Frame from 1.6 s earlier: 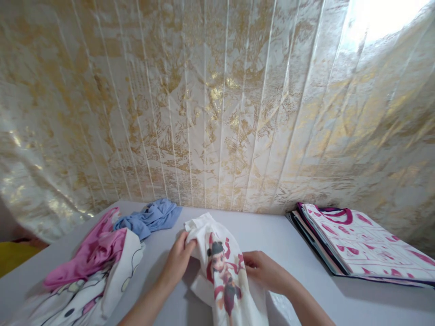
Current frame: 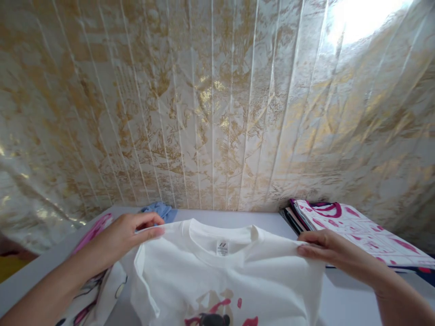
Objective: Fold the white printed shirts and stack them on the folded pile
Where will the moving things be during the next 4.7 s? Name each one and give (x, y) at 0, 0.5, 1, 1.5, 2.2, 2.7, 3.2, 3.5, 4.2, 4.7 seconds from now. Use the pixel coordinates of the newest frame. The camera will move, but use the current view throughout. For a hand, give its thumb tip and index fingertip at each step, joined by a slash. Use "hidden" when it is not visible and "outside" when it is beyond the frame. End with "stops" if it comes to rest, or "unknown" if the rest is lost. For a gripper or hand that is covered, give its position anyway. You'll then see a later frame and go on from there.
white T-shirt with red cartoon child print: (223, 285) (235, 272) (237, 271) (227, 278) (227, 270) (227, 271) (227, 278) (226, 280) (227, 287) (224, 288)
left hand: (164, 231)/(160, 234) (177, 202)/(174, 208) (218, 276)/(213, 248) (190, 287)/(197, 261) (218, 229)/(223, 229) (218, 234)/(225, 229) (197, 259)/(202, 244) (199, 245)/(201, 232) (182, 299)/(187, 268) (192, 300)/(197, 271)
right hand: (297, 251)/(303, 261) (293, 197)/(297, 203) (261, 257)/(253, 249) (283, 290)/(262, 266) (232, 226)/(227, 225) (235, 229)/(228, 227) (264, 271)/(256, 254) (258, 253)/(255, 239) (306, 271)/(308, 279) (249, 303)/(240, 279)

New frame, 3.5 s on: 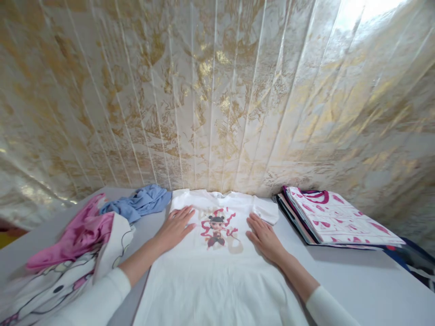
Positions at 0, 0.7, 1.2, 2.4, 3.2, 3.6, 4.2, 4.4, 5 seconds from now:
white T-shirt with red cartoon child print: (219, 255) (219, 260) (216, 261) (216, 253) (218, 260) (218, 263) (217, 265) stops
left hand: (194, 225)/(196, 213) (178, 270)/(183, 244) (187, 271)/(192, 247) (198, 302)/(216, 284) outside/(208, 299) outside outside outside outside
right hand: (250, 233)/(247, 221) (292, 248)/(293, 254) (239, 273)/(232, 254) (270, 280)/(259, 278) (310, 306)/(276, 275) outside outside/(263, 306) outside/(273, 306) outside

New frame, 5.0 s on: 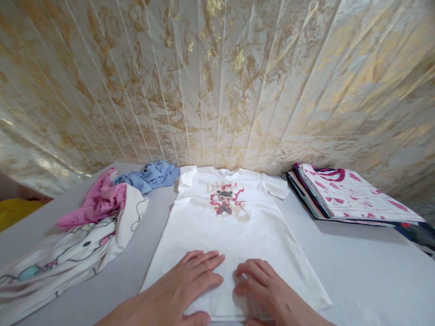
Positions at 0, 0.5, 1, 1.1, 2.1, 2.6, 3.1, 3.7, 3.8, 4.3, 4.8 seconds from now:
left hand: (210, 316)/(224, 282) (198, 309)/(205, 316) (192, 267)/(208, 257) (192, 266)/(208, 246) (165, 239)/(173, 218) (162, 236)/(168, 219) (177, 263)/(184, 235) (200, 256)/(206, 228) (209, 255)/(212, 226) (210, 246)/(213, 219) (202, 216)/(203, 200)
right hand: (245, 320)/(233, 296) (246, 310)/(250, 321) (250, 287)/(236, 283) (246, 279)/(230, 265) (191, 219)/(189, 203) (178, 220)/(179, 202) (179, 213)/(180, 197) (223, 236)/(217, 212) (223, 245)/(216, 220) (236, 235)/(231, 213) (251, 200)/(249, 190)

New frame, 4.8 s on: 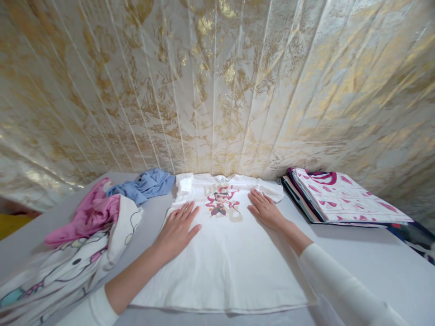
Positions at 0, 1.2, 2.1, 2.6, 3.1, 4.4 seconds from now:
left hand: (199, 226)/(199, 209) (247, 324)/(244, 301) (253, 310)/(249, 312) outside/(249, 324) outside/(287, 299) (292, 314)/(302, 293)
right hand: (248, 207)/(246, 197) (262, 247)/(256, 226) (289, 305)/(293, 315) (290, 308)/(292, 318) (294, 277)/(284, 272) (299, 261)/(286, 254)

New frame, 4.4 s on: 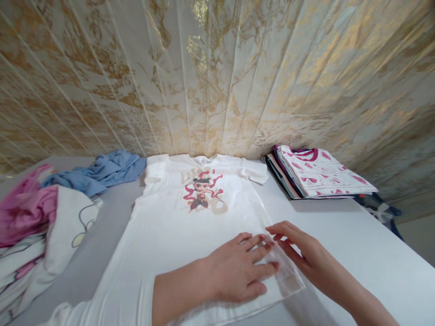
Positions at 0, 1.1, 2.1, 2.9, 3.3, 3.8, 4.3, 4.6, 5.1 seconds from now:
white T-shirt with red cartoon child print: (200, 228) (201, 230) (201, 234) (196, 237) (195, 239) (196, 244) (197, 243) stops
left hand: (271, 291)/(281, 268) outside/(224, 302) (204, 280)/(208, 277) (162, 288)/(171, 278) (166, 305)/(183, 268) (169, 299)/(182, 255) outside/(202, 303) outside outside
right hand: (279, 240)/(267, 234) (236, 202)/(231, 189) (234, 224)/(223, 201) outside outside outside (218, 308)/(202, 267) outside/(203, 270) (235, 282)/(222, 240)

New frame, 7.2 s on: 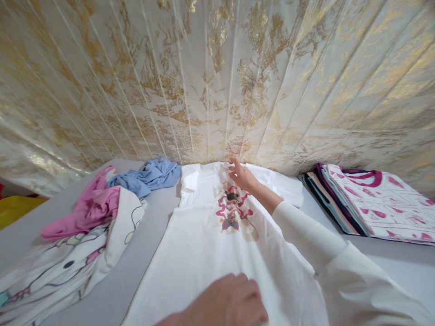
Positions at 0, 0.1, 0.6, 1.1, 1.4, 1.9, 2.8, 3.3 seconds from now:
white T-shirt with red cartoon child print: (230, 240) (230, 239) (233, 228) (232, 235) (231, 236) (232, 236) (231, 245) (231, 246)
left hand: outside (236, 269)/(241, 248) (210, 214)/(211, 198) (206, 264)/(215, 235) outside/(216, 312) (213, 325)/outside (205, 268)/(219, 244) (213, 264)/(223, 239)
right hand: (232, 174)/(229, 162) (232, 189)/(230, 170) (262, 199)/(260, 188) outside/(233, 264) outside/(230, 284) (234, 322)/outside outside (260, 321)/(245, 314)

